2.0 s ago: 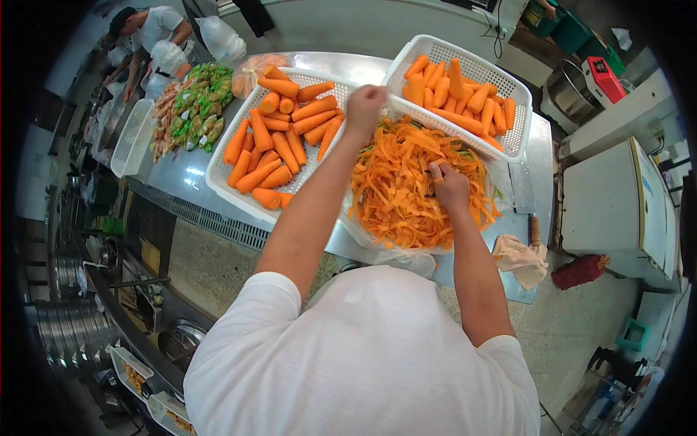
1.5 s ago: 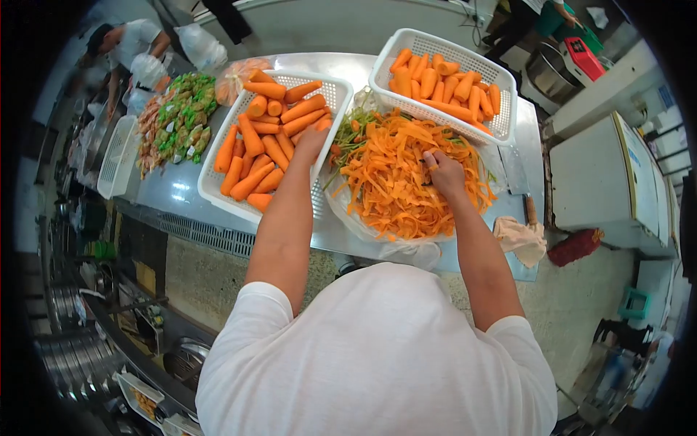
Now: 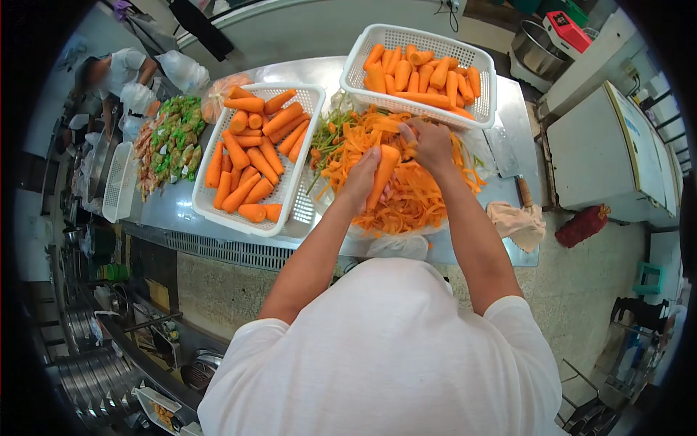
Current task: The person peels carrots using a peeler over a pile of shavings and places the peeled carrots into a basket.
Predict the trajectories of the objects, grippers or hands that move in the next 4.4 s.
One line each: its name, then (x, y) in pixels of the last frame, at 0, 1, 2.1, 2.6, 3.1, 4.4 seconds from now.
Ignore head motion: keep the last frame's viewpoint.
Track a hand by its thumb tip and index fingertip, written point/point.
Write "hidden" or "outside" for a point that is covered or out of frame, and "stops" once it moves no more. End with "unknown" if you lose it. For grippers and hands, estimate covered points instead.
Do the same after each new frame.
black vegetable peeler: (407, 142) (405, 140) (396, 153) (425, 150) (409, 172) (403, 137)
stout carrot: (382, 174) (378, 176) (371, 178) (372, 147) (373, 158) (371, 170)
left hand: (379, 148)/(389, 159) (376, 148)/(387, 158) (359, 143)/(381, 165) (380, 125)/(377, 121) (363, 132)/(386, 140) (372, 149)/(387, 155)
right hand: (400, 127)/(402, 130) (397, 121)/(405, 125) (389, 124)/(390, 127) (428, 128)/(431, 139) (407, 142)/(409, 142) (388, 123)/(392, 114)

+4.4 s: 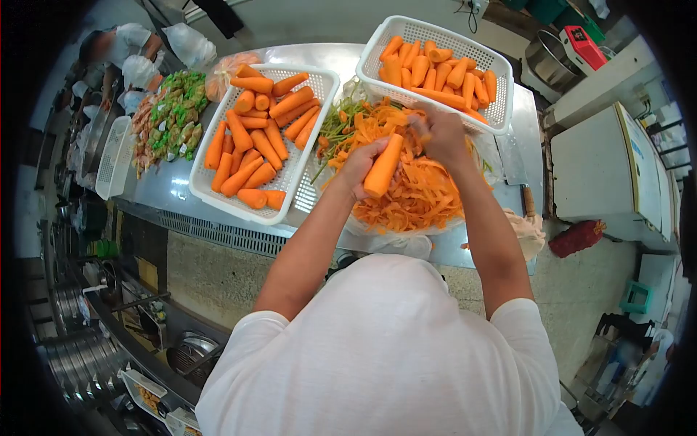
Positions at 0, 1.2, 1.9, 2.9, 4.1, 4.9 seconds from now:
black vegetable peeler: (420, 135) (412, 137) (421, 123) (385, 184) (422, 160) (426, 160)
stout carrot: (383, 166) (381, 165) (378, 165) (374, 168) (410, 83) (393, 71)
left hand: (387, 143)/(401, 151) (385, 142)/(398, 146) (382, 142)/(396, 142) (381, 138)/(393, 144) (390, 69)/(401, 70) (300, 126)/(304, 137)
right hand: (407, 119)/(411, 110) (405, 120)/(410, 114) (411, 119)/(420, 109) (380, 151)/(387, 133) (421, 142)/(427, 140) (424, 141)/(427, 141)

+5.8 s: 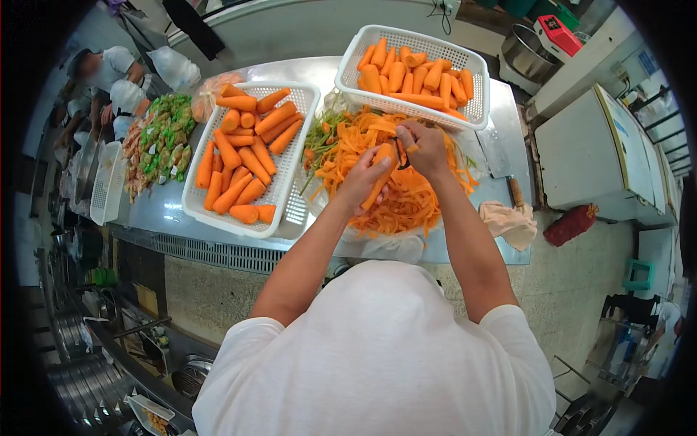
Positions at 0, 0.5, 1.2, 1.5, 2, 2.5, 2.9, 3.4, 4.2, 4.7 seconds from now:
black vegetable peeler: (401, 152) (403, 135) (400, 137) (401, 145) (398, 129) (400, 134) (390, 155) (426, 148) (393, 134) (376, 177)
thick tapered carrot: (380, 174) (377, 175) (375, 172) (373, 174) (372, 177) (371, 173) (367, 176) (385, 149) (368, 168) (365, 173)
left hand: (388, 154)/(388, 149) (378, 154)/(384, 153) (374, 149)/(378, 148) (371, 151)/(382, 154) (364, 152)/(381, 162) (359, 144)/(382, 159) (356, 145)/(379, 152) (376, 128)/(366, 123) (364, 146)/(384, 151) (365, 142)/(380, 142)
right hand: (399, 128)/(402, 131) (401, 120)/(403, 125) (394, 124)/(399, 124) (400, 122)/(400, 125) (390, 119)/(391, 117) (393, 125)/(397, 122) (397, 123)/(394, 127) (422, 127)/(426, 139) (382, 124)/(380, 113) (364, 155)/(365, 136)

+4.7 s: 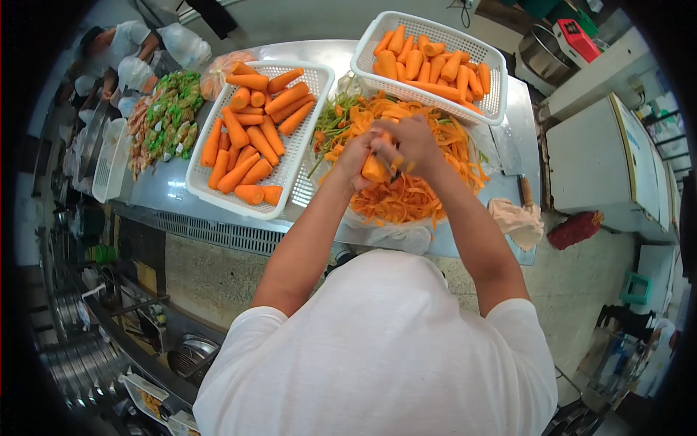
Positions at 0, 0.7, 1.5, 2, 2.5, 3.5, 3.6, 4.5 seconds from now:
black vegetable peeler: (389, 163) (412, 116) (416, 117) (407, 128) (403, 138) (384, 172) (395, 146) (418, 132)
right hand: (378, 141)/(380, 121) (401, 102)/(407, 98) (406, 103)/(411, 99) (394, 116)/(401, 105) (393, 125)/(394, 113) (368, 155)/(377, 139) (382, 134)/(392, 122) (409, 117)/(424, 110)

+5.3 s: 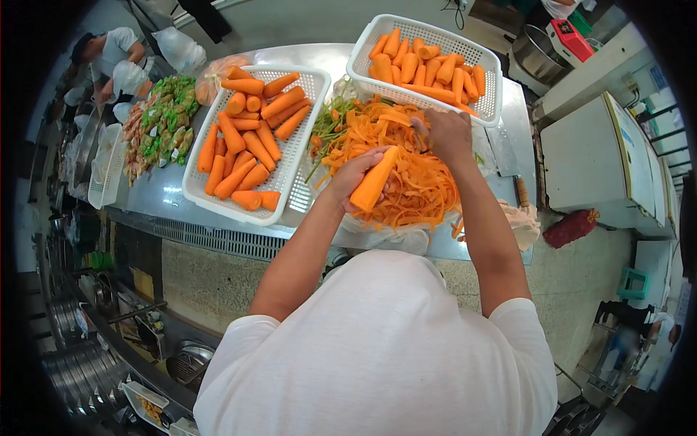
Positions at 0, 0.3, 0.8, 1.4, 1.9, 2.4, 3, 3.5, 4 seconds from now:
black vegetable peeler: (421, 132) (446, 159) (462, 176) (442, 164) (449, 164) (434, 164) (409, 158) stops
thick tapered carrot: (375, 179) (376, 174) (427, 81) stops
long tapered carrot: (235, 179) (235, 179) (235, 179) (228, 141) (359, 144) (399, 178) (386, 188) stops
left hand: (379, 156)/(392, 151) (388, 158)/(394, 145) (342, 95)/(339, 86) (231, 142)/(232, 129) (349, 140)/(360, 120) (400, 152)/(404, 162) (396, 158)/(400, 166) (388, 158)/(396, 159) (385, 155)/(395, 162)
right hand: (413, 123)/(428, 121) (443, 139)/(446, 151) (455, 183)/(463, 178) (440, 173)/(444, 160) (447, 175)/(452, 159) (439, 146)/(447, 154) (415, 129)/(427, 141) stops

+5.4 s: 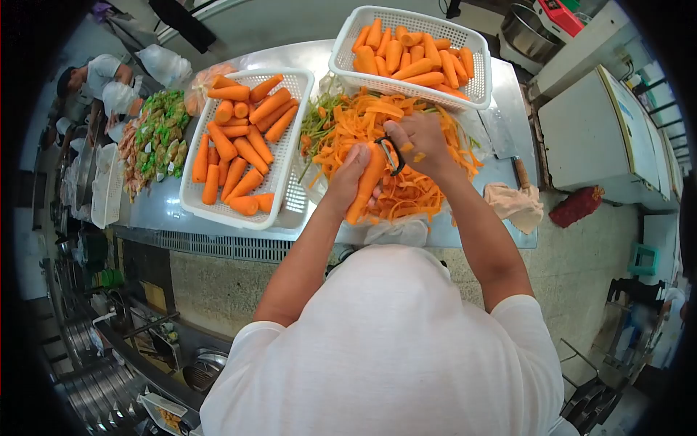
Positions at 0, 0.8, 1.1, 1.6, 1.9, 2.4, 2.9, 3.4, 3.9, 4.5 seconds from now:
black vegetable peeler: (391, 155) (392, 154) (424, 135) (414, 146) (392, 130) (389, 126) (404, 109) (404, 105) (391, 105) (363, 126)
long tapered carrot: (367, 182) (367, 181) (375, 151) (365, 135) (374, 159) (372, 161) (372, 161) (364, 156) (348, 147) (341, 132)
left hand: (359, 146)/(379, 157) (358, 141)/(385, 161) (377, 121)/(372, 116) (351, 116)/(374, 121) (367, 129)/(385, 129) (366, 137)/(383, 139) (368, 138)/(384, 143) (359, 132)/(374, 137) (346, 121)/(362, 125) (341, 107)/(357, 110)
right hand: (387, 125)/(399, 142) (392, 119)/(404, 137) (428, 114)/(433, 133) (412, 118)/(424, 125) (384, 113)/(404, 116) (378, 117)/(403, 119) (391, 101)/(410, 106) (389, 93)/(411, 101) (385, 84)/(403, 94) (356, 101)/(376, 118)

